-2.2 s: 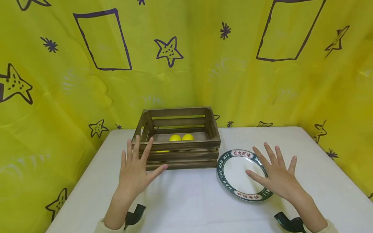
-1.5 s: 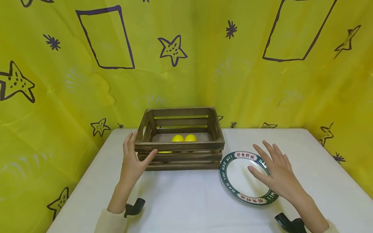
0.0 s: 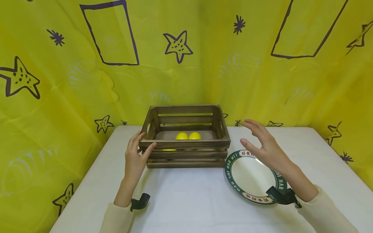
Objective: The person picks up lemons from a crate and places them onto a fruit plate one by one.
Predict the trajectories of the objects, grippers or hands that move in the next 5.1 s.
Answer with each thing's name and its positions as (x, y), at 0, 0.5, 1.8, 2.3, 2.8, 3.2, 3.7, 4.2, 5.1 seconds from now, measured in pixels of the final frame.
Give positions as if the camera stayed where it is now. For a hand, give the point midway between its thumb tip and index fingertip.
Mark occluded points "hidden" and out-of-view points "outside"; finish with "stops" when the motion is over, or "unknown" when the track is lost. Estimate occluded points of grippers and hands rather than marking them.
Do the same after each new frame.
right hand: (243, 132) (233, 123) (205, 128) (203, 128) (195, 126) (188, 123) (181, 125) (179, 133) (183, 140)

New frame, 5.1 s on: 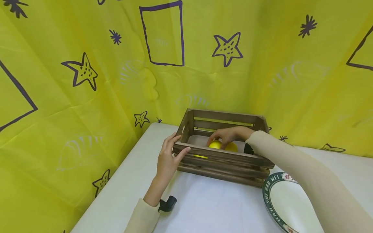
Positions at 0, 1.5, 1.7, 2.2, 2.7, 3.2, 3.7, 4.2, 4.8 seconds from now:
yellow lemon with a green tip: (216, 146) (216, 146) (217, 145) (217, 143) (216, 140) (215, 138) (219, 130) (226, 129) (237, 133)
right hand: (217, 149) (218, 150) (218, 149) (217, 146) (215, 141) (215, 139) (219, 130) (225, 129) (237, 133)

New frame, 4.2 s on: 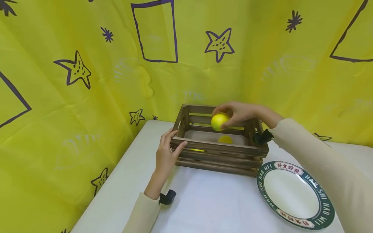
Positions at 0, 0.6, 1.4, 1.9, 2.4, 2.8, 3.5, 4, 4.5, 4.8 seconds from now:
yellow lemon with a green tip: (220, 122) (232, 125) (256, 142) (277, 154) (290, 165) (289, 173) (282, 177) (278, 178) stops
right hand: (219, 122) (231, 126) (256, 144) (277, 158) (289, 168) (288, 175) (282, 178) (277, 179) (278, 176) (280, 174)

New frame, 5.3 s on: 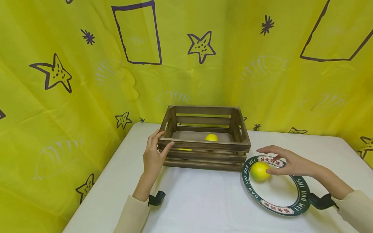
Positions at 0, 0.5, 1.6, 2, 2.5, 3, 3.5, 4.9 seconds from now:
right hand: (266, 161) (269, 156) (260, 144) (252, 137) (238, 130) (226, 123) (213, 119) (192, 130)

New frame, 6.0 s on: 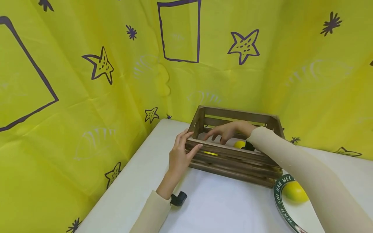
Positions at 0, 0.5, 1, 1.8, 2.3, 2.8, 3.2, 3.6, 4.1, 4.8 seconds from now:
yellow lemon: (211, 153) (212, 153) (214, 153) (215, 143) (214, 138) (214, 134) (224, 131) (231, 132) (240, 133) (254, 139)
right hand: (215, 143) (212, 153) (214, 153) (216, 146) (215, 141) (215, 136) (224, 132) (230, 133) (240, 134) (254, 138)

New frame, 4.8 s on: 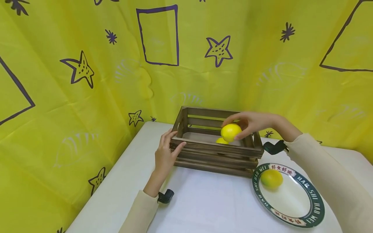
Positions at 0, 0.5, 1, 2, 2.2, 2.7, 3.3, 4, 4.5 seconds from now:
yellow lemon: (231, 133) (245, 133) (259, 139) (283, 163) (287, 169) (293, 181) (289, 183) stops
right hand: (232, 133) (247, 134) (260, 139) (285, 164) (289, 169) (293, 181) (289, 186) (295, 181) (296, 171)

